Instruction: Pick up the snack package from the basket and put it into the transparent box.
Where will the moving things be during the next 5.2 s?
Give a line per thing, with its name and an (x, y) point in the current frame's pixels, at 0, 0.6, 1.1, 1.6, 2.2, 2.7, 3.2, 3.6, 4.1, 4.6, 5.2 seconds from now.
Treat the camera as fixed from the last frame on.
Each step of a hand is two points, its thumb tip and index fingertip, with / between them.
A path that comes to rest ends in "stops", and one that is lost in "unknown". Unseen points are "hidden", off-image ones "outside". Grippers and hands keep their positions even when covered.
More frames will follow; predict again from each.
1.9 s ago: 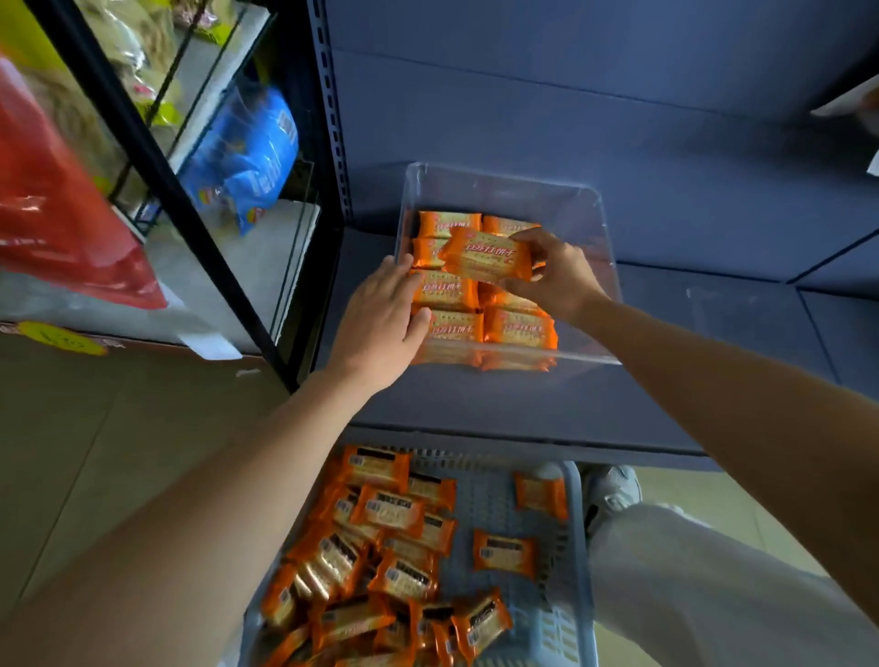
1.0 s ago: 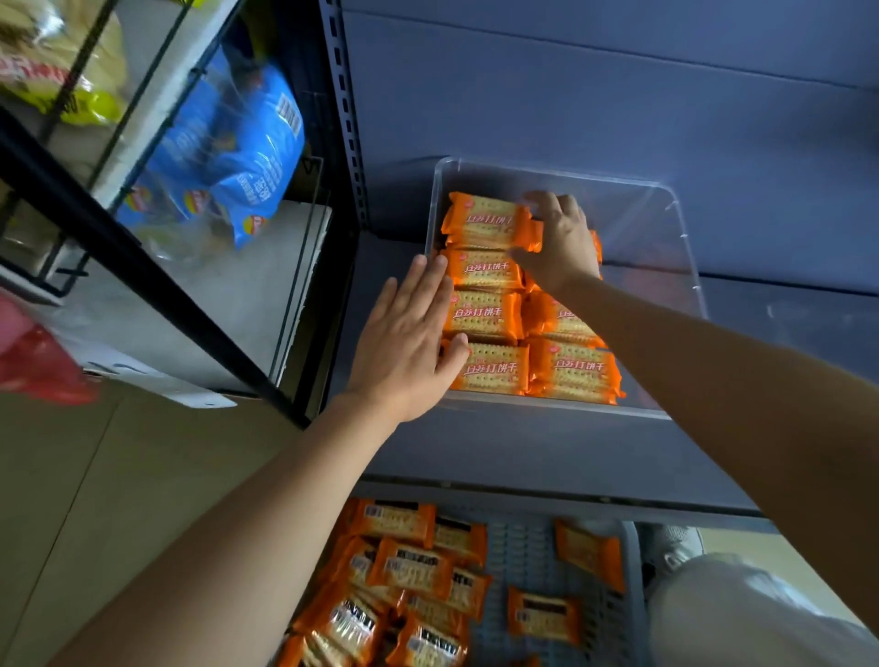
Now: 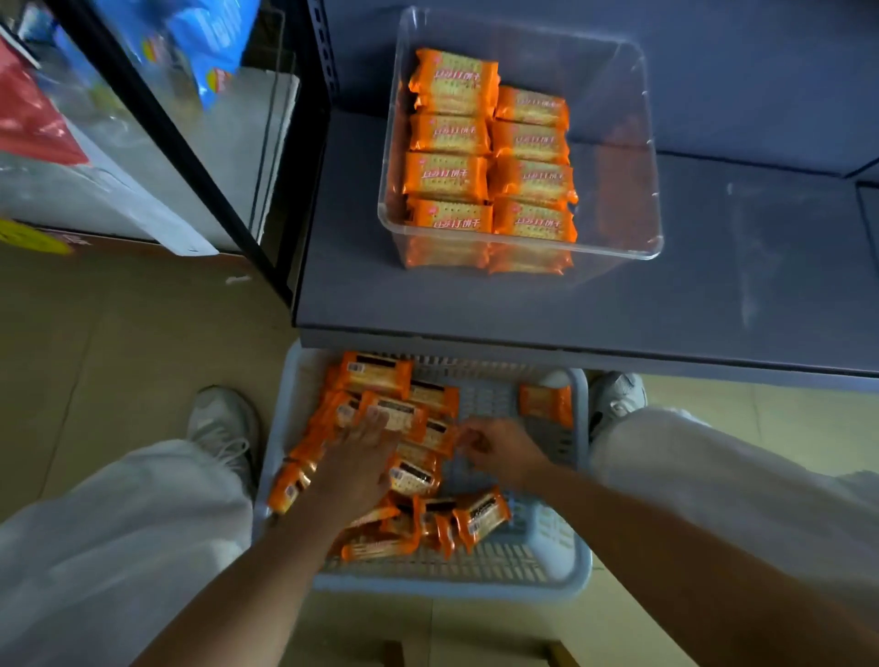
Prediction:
orange cracker packet: (444, 534) (444, 534) (442, 460) (440, 453) (396, 462) (400, 460) (407, 431) (468, 439) (466, 368) (480, 145) (449, 129)
orange cracker packet: (482, 517) (482, 517) (482, 517) (482, 517) (453, 514) (468, 505) (482, 427) (476, 419) (466, 344) (481, 123) (450, 108)
left hand: (392, 465)/(404, 419) (392, 467)/(399, 415) (417, 438)/(423, 448) (422, 454)/(413, 443) (381, 462)/(372, 446) (389, 463)/(380, 448) (409, 440)/(405, 426) (431, 409)/(445, 416) (443, 340)/(449, 341) (425, 113)/(439, 133) (437, 181)/(409, 126)
right hand: (459, 445)/(451, 438) (463, 509)/(463, 506) (465, 456)/(463, 455) (481, 461)/(471, 450) (440, 520)/(434, 521) (467, 486)/(461, 489) (516, 402)/(517, 401) (515, 380)/(511, 384) (502, 383)/(503, 302) (506, 172)/(520, 111) (471, 137)/(487, 85)

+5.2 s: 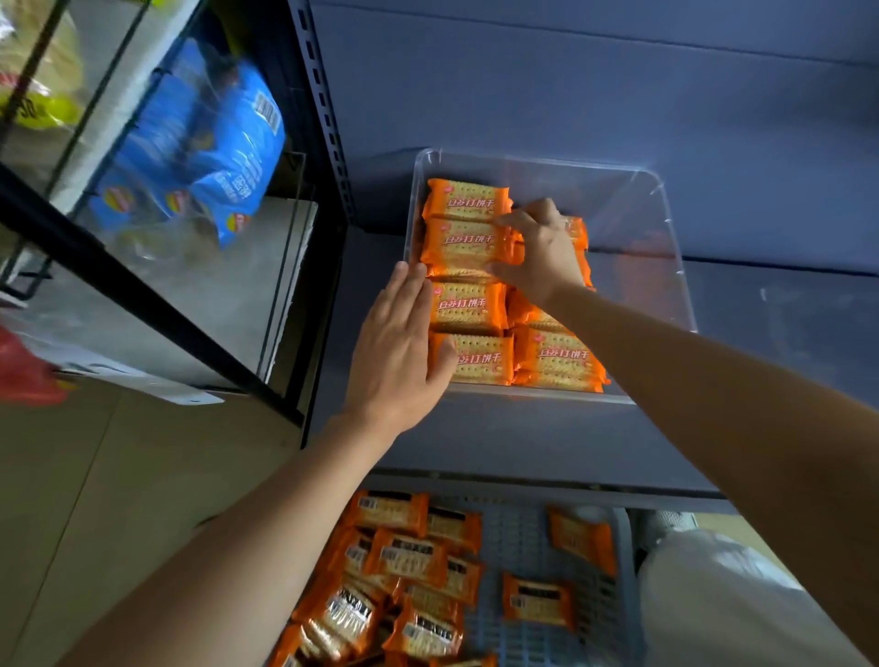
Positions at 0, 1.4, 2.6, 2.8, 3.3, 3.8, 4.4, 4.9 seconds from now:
orange cracker packet: (460, 580) (460, 580) (495, 578) (493, 600) (502, 666) (464, 643) (365, 596) (368, 599)
orange cracker packet: (408, 558) (408, 558) hidden hidden hidden hidden (417, 563) (412, 579)
left hand: (455, 333)/(425, 273) (395, 601)/(393, 532) (463, 604)/(468, 575) (460, 608)/(478, 601) (507, 666)/(500, 632) (444, 638)/(449, 627) (347, 586)/(349, 596) (348, 590)/(348, 607)
right hand: (488, 268)/(502, 219) (477, 574)/(474, 547) (535, 541)/(523, 550) (528, 587)/(525, 567) (513, 626)/(502, 595) (479, 629)/(467, 597) (439, 592)/(447, 541) (429, 595)/(433, 570)

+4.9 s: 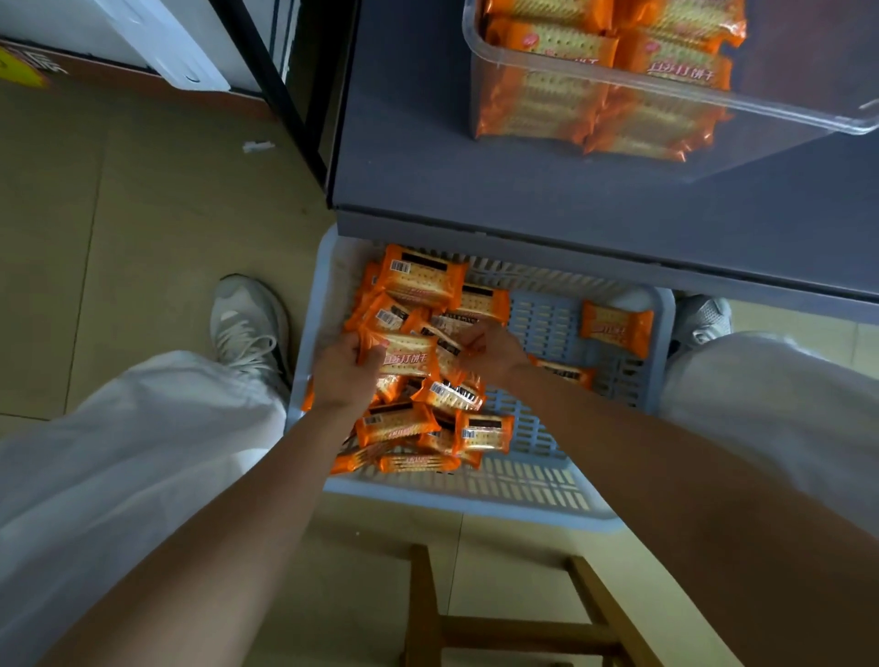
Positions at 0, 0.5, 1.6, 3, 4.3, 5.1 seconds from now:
orange cracker packet: (400, 355) (438, 344) (565, 347) outside hidden outside
orange cracker packet: (442, 345) (495, 342) (579, 333) outside hidden outside
orange cracker packet: (483, 432) (483, 432) (483, 432) (483, 432) (472, 436) (502, 373)
left hand: (380, 344)/(381, 359) (440, 334)/(433, 346) (558, 328)/(553, 320) (555, 33)/outside (416, 423)/(420, 375) (490, 371)/(495, 390)
right hand: (456, 363)/(461, 344) (491, 325)/(507, 319) (580, 377)/(585, 292) outside (463, 431)/(459, 409) (527, 368)/(515, 348)

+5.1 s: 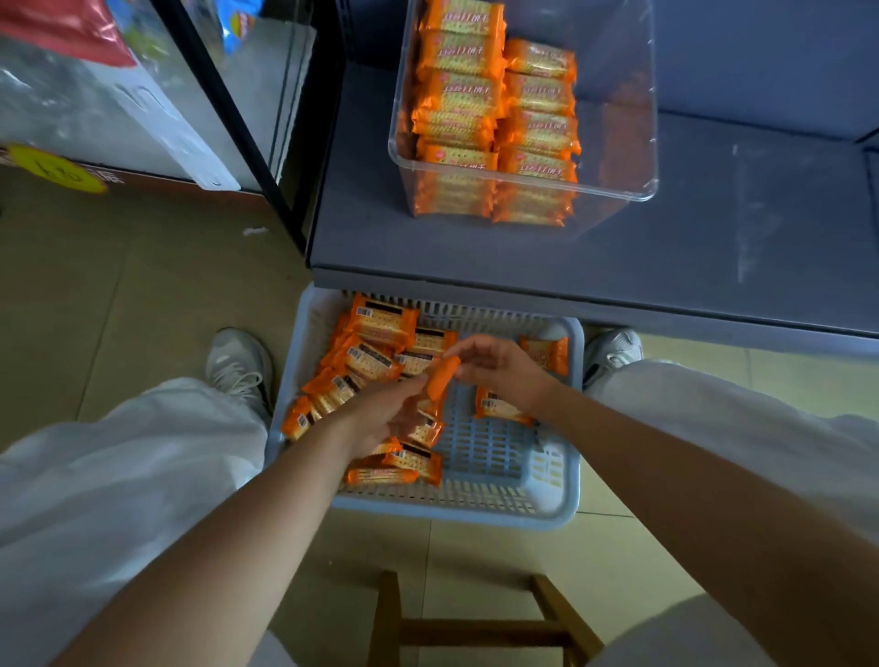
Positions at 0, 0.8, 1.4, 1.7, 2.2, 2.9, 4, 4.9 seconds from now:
orange cracker packet: (439, 378) (406, 375) (353, 390) (355, 388) (364, 368) (398, 350) (475, 180) (460, 165)
orange cracker packet: (424, 428) (424, 428) (411, 425) (417, 423) (449, 380) (456, 355) (477, 149) (461, 141)
left hand: (429, 376)/(435, 392) (383, 371)/(387, 372) (336, 385)/(326, 384) (338, 386)/(331, 385) (352, 369)/(351, 362) (391, 356)/(398, 344) (424, 135)/(437, 156) (432, 166)/(423, 130)
right hand: (458, 374)/(450, 361) (447, 376)/(434, 360) (402, 398)/(396, 390) (410, 402)/(407, 399) (445, 358)/(460, 354) (487, 344)/(477, 329) (500, 188)/(500, 117) (480, 172)/(471, 121)

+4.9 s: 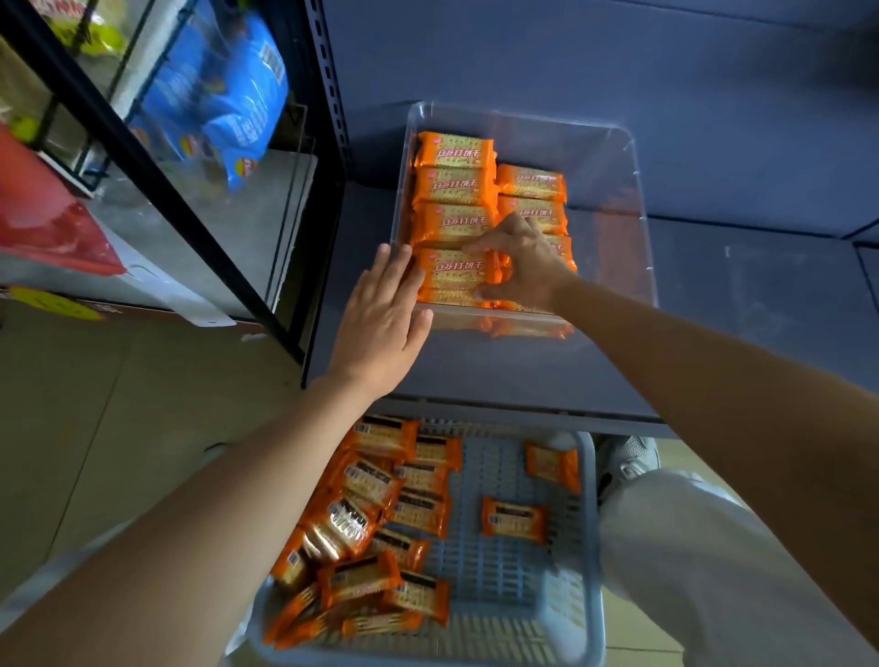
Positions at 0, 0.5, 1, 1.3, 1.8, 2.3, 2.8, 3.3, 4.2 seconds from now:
orange cracker packet: (419, 512) (419, 512) (419, 512) (419, 512) (452, 512) (454, 514) (464, 499) (468, 530) (438, 497)
left hand: (429, 306)/(419, 265) (409, 328)/(413, 301) (382, 519)/(386, 469) (376, 533)/(378, 476) (393, 516)/(401, 477) (393, 522)/(405, 474) (430, 509)/(430, 485) (445, 511)/(451, 509) (422, 502)/(417, 492)
right hand: (477, 298)/(467, 249) (471, 274)/(470, 275) (456, 480)/(449, 474) (436, 520)/(425, 499) (476, 533)/(469, 501) (468, 540)/(466, 495) (486, 483)/(481, 498) (474, 498)/(467, 483) (488, 511)/(488, 499)

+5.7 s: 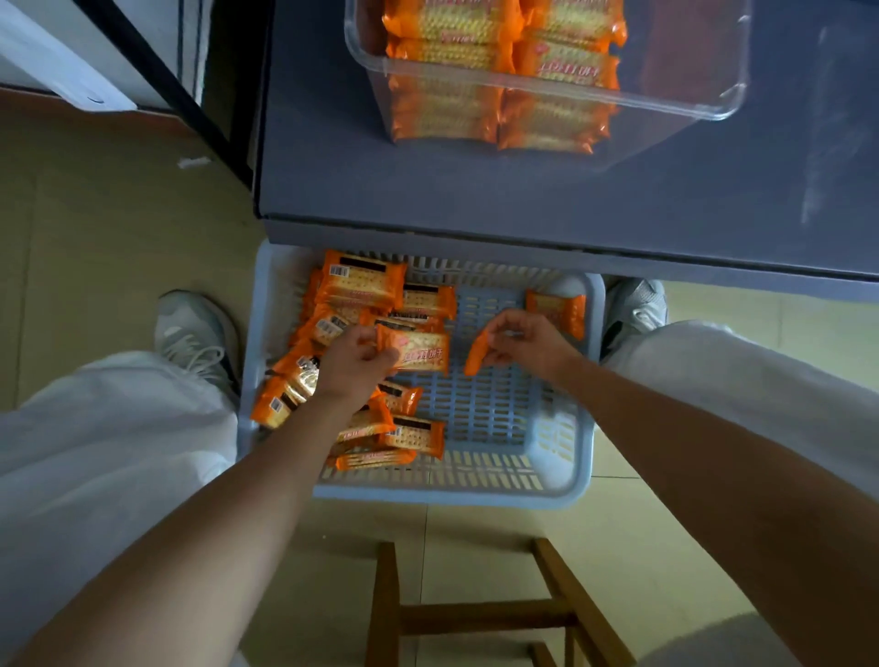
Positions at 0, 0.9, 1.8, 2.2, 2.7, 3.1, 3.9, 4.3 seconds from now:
orange cracker packet: (413, 349) (388, 344) (478, 254) (535, 39) outside outside outside outside
orange cracker packet: (479, 352) (504, 302) (488, 221) outside outside outside outside outside
left hand: (399, 349)/(387, 338) (375, 344)/(365, 338) (443, 226)/(427, 230) outside outside outside outside outside
right hand: (491, 340)/(490, 339) (535, 327)/(535, 293) (539, 217)/(517, 155) (563, 82)/outside outside outside outside outside

